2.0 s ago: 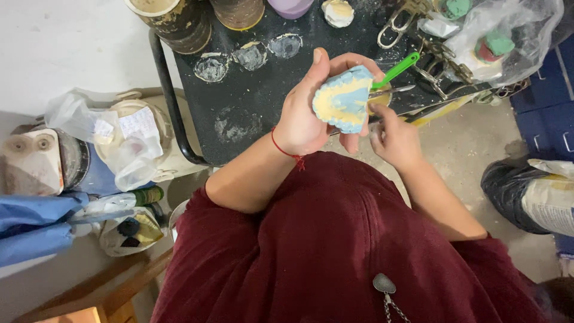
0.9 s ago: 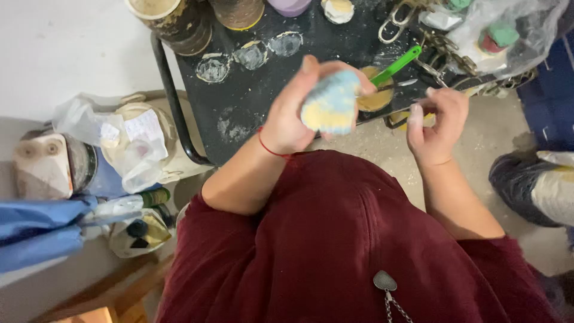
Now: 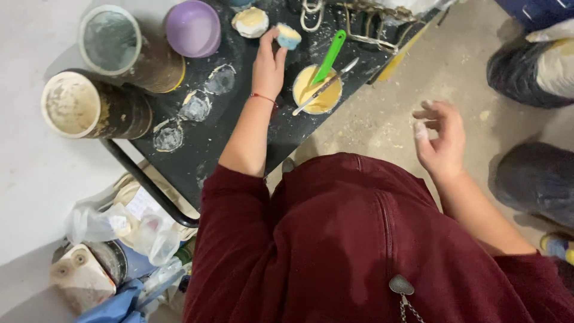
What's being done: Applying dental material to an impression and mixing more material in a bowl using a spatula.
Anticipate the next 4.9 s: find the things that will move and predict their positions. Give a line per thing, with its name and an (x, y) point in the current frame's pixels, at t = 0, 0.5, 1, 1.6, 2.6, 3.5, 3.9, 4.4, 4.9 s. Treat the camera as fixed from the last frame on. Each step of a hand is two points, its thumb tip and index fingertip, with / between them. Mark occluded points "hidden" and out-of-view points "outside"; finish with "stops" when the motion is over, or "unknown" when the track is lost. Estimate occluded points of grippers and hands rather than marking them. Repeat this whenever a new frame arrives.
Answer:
clear plastic mixing cup: (317, 89) (317, 89) (317, 89) (317, 89) (318, 90) (332, 83) (316, 88) (317, 88) (295, 128)
green plastic spatula: (328, 59) (328, 59) (328, 59) (328, 59) (328, 59) (328, 59) (328, 59) (329, 59) (306, 100)
thin metal wax knife: (326, 86) (326, 86) (318, 92) (370, 91) (379, 110) (381, 93) (348, 57) (330, 57) (330, 57)
left hand: (282, 49)/(279, 32) (264, 72)/(258, 54) (272, 151)/(265, 139) (311, 137)/(303, 126) (361, 90)/(367, 100) (341, 92)/(316, 51) (318, 118)/(284, 91) (295, 98)/(289, 88) (266, 133)/(282, 105)
right hand: (419, 122)/(427, 107) (398, 104)/(394, 71) (341, 66)/(338, 62) (391, 101)/(380, 94) (384, 121)/(377, 114) (418, 106)/(393, 90) (369, 74)/(364, 57) (340, 56)/(332, 45) (313, 99)/(305, 92)

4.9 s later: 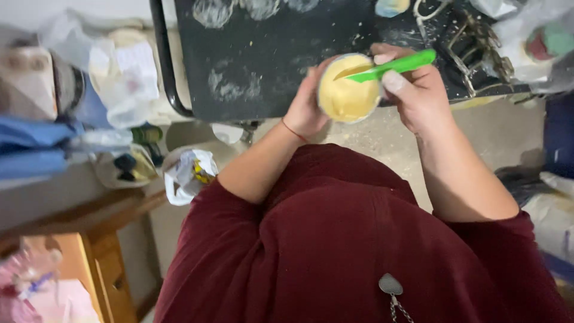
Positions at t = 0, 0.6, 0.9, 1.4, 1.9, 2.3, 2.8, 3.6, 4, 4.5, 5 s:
clear plastic mixing cup: (350, 88) (267, 134) (192, 144) (103, 137) (133, 131) (132, 126) (114, 110) (84, 130) (101, 109) (117, 156) (117, 157)
green plastic spatula: (387, 67) (251, 146) (217, 110) (170, 128) (182, 145) (210, 130) (172, 120) (166, 130) (184, 111) (239, 77) (232, 73)
left hand: (317, 73)/(349, 60) (247, 105)/(271, 99) (201, 131)/(205, 96) (115, 116)/(123, 95) (127, 104)/(153, 98) (127, 106)/(150, 85) (124, 94)/(120, 68) (94, 113)/(107, 82) (99, 99)/(114, 75) (112, 142)/(141, 122) (113, 142)/(136, 124)
right hand: (387, 75)/(383, 63) (280, 122)/(263, 128) (271, 100)/(234, 87) (203, 129)/(198, 120) (218, 129)/(190, 138) (228, 131)/(233, 125) (200, 124)/(208, 122) (182, 135)/(180, 131) (197, 112)/(199, 118) (249, 73)/(270, 76) (254, 78)/(250, 73)

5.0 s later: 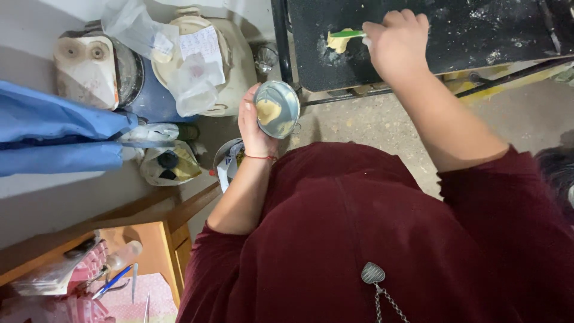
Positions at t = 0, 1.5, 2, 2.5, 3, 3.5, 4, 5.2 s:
clear plastic mixing cup: (276, 109) (402, 66) (474, 36) (514, 5) (519, 8) stops
green plastic spatula: (353, 34) (416, 75) (533, 44) outside outside stops
brass dental articulator: hidden hidden outside outside outside outside (414, 49) (348, 11)
left hand: (247, 103)/(260, 88) (382, 36)/(389, 35) (448, 24)/(448, 18) (487, 16)/(472, 9) (449, 48)/(449, 51) (455, 85)/(457, 84) (410, 55)/(427, 35) (335, 6)/outside
right hand: (370, 41)/(372, 34) (440, 85)/(436, 81) (531, 63)/(520, 60) outside outside outside (408, 53)/(406, 43) (345, 20)/outside

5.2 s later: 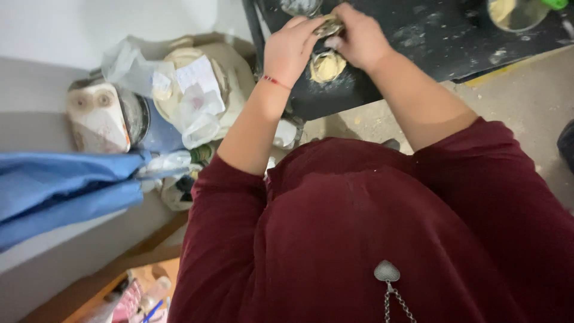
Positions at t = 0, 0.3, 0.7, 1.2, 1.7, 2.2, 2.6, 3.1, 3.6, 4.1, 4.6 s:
brass dental articulator: (327, 36) (322, 59) stops
green dental model with red wax: outside outside outside outside outside outside (570, 87) (367, 165) (352, 185) (340, 196) (344, 221)
left hand: (313, 34)/(323, 17) (311, 72)/(299, 39) (381, 118)/(380, 99) (446, 130)/(447, 110) (533, 101)/(548, 76) outside (536, 104)/(572, 57) (364, 177)/(352, 147) (345, 191)/(335, 168) (334, 200)/(321, 180) (342, 231)/(327, 200)
right hand: (328, 42)/(332, 18) (393, 30)/outside outside outside outside outside outside (384, 189)/(386, 141) (370, 210)/(370, 163) (360, 221)/(358, 172) (364, 244)/(364, 192)

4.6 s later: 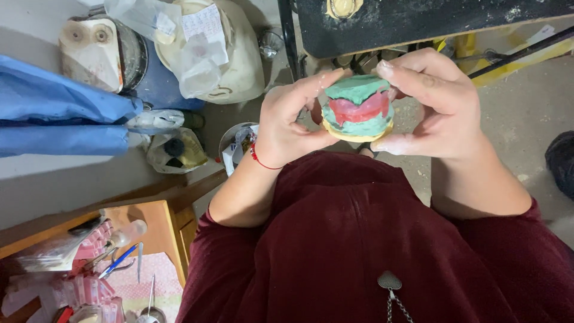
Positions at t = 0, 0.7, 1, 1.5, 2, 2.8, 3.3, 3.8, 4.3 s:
left hand: (352, 125)/(344, 77) (356, 137)/(345, 90) (358, 148)/(342, 86) (360, 145)/(347, 85) (361, 143)/(350, 83) (360, 144)/(347, 83) (361, 144)/(350, 83) (353, 134)/(340, 79) (344, 125)/(336, 79)
right hand: (373, 146)/(385, 70) (383, 156)/(393, 81) (389, 153)/(389, 71) (389, 145)/(388, 70) (393, 143)/(390, 66) (390, 146)/(388, 67) (389, 147)/(392, 69) (377, 153)/(391, 72) (371, 148)/(386, 74)

